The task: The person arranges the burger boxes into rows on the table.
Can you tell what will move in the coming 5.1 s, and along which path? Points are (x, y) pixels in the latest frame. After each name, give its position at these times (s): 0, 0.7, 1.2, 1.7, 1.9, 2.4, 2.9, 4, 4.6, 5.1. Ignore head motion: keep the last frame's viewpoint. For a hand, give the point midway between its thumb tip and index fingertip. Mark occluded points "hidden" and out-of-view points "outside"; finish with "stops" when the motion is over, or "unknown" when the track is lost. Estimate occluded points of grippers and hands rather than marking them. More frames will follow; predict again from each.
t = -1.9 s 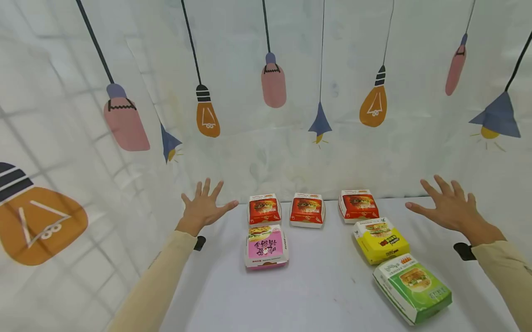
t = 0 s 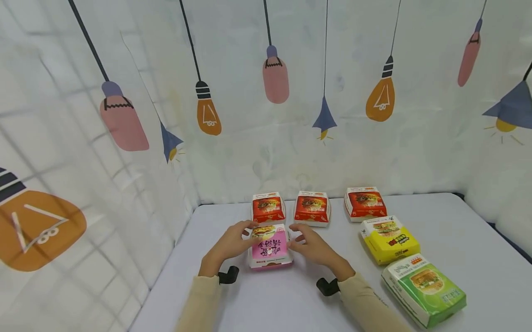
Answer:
left hand: (252, 236) (254, 246) (253, 245) (252, 247) (251, 247) (248, 248) (246, 244) (250, 238) (257, 240) (261, 244)

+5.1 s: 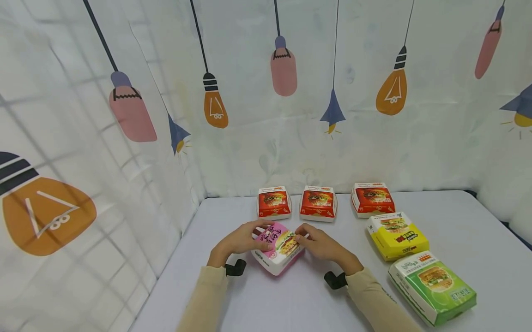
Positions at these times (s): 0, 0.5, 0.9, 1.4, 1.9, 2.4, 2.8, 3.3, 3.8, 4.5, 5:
left hand: (266, 237) (262, 237) (260, 236) (257, 233) (255, 233) (254, 233) (250, 225) (242, 210) (249, 204) (254, 203) (254, 201)
right hand: (287, 239) (286, 241) (285, 241) (282, 241) (280, 243) (279, 245) (284, 241) (286, 228) (276, 208) (272, 210) (272, 211)

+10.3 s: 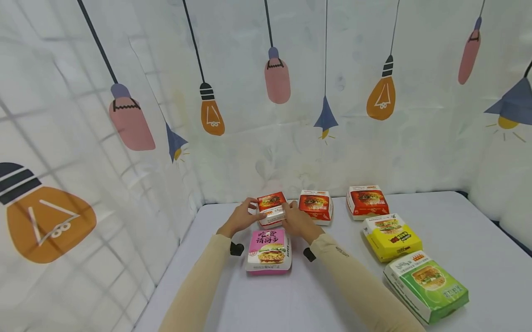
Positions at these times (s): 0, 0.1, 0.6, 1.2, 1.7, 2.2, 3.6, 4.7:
left hand: (254, 210) (253, 210) (253, 210) (250, 211) (249, 211) (266, 201) (301, 212) (305, 213)
right hand: (275, 214) (276, 214) (277, 215) (275, 216) (275, 216) (293, 215) (322, 213) (326, 210)

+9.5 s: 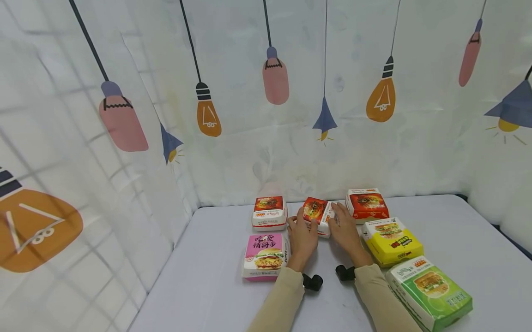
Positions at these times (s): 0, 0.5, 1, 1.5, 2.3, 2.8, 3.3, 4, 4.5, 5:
left hand: (301, 215) (301, 215) (305, 216) (304, 216) (302, 216) (302, 217) (301, 217) (304, 217) (307, 209) (339, 213)
right hand: (325, 212) (325, 213) (324, 213) (327, 214) (327, 216) (328, 216) (329, 215) (327, 215) (332, 205) (377, 182)

